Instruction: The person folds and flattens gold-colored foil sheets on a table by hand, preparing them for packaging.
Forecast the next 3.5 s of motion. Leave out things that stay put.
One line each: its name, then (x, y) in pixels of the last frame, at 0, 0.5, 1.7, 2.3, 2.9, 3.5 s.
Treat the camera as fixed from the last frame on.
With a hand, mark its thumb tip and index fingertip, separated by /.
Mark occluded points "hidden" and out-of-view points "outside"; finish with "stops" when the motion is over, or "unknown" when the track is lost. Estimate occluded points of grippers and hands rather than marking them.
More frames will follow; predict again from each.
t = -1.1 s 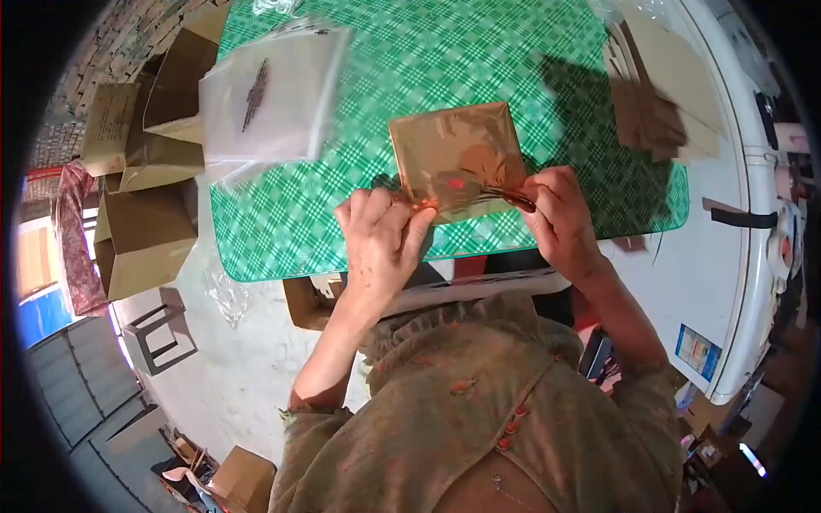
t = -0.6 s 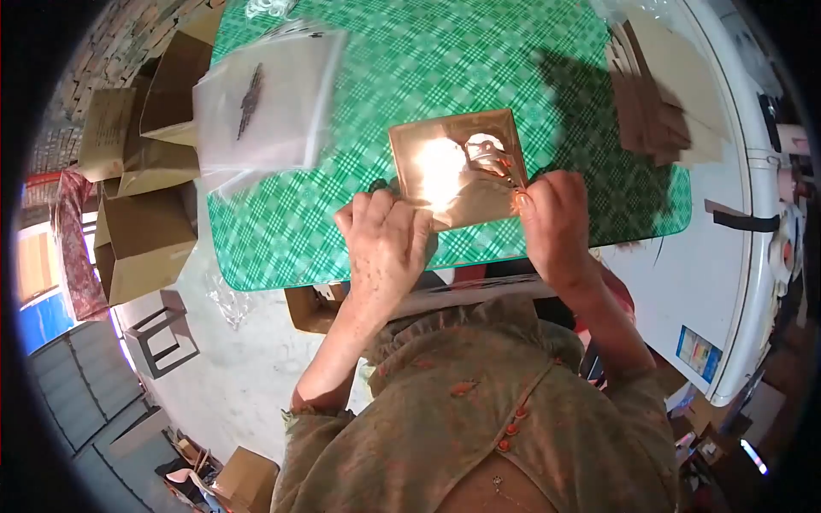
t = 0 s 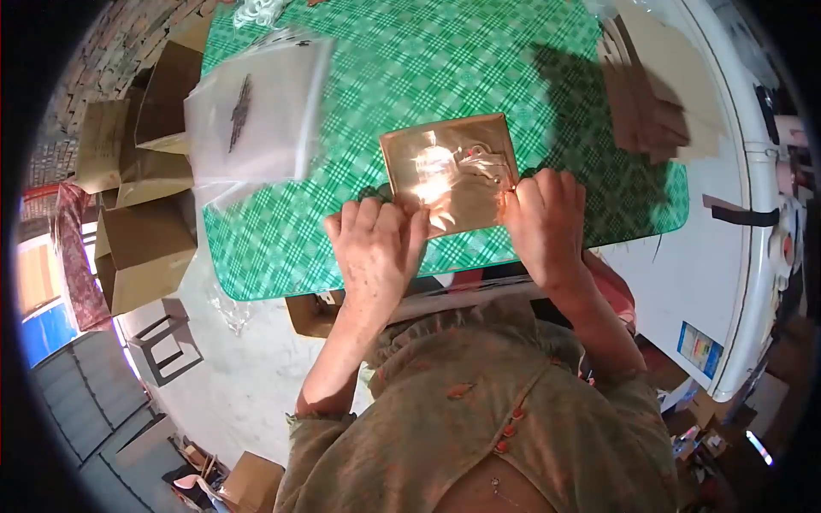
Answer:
left hand: (416, 215)/(403, 217) (475, 242)/(481, 184) (451, 229)/(463, 173) (424, 118)/(397, 125) (414, 124)/(405, 119) (466, 190)/(459, 128)
right hand: (506, 199)/(520, 200) (508, 196)/(518, 201) (433, 264)/(447, 170) (433, 261)/(427, 182) (427, 263)/(424, 190) (438, 250)/(439, 201)

